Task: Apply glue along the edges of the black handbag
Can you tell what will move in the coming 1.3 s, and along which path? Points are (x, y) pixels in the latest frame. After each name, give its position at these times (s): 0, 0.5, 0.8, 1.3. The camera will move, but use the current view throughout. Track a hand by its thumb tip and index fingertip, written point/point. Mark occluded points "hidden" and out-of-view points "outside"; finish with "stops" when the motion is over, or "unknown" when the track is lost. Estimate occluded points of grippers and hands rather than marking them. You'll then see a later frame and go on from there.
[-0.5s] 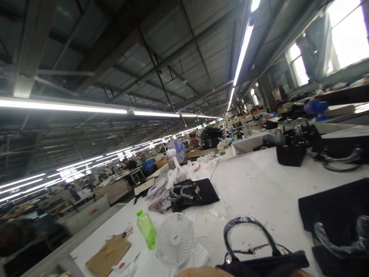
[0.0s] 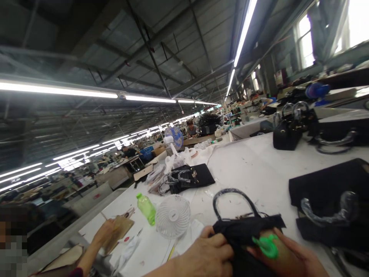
glue bottle with green nozzle: (276, 255) (264, 243) (258, 244) (267, 243)
black handbag with exposed lining: (249, 248) outside outside outside
left hand: (229, 269)/(220, 269) outside outside/(270, 273) outside
right hand: (264, 230)/(259, 235) (258, 223)/(259, 226) (251, 223)/(250, 225) (259, 222)/(257, 225)

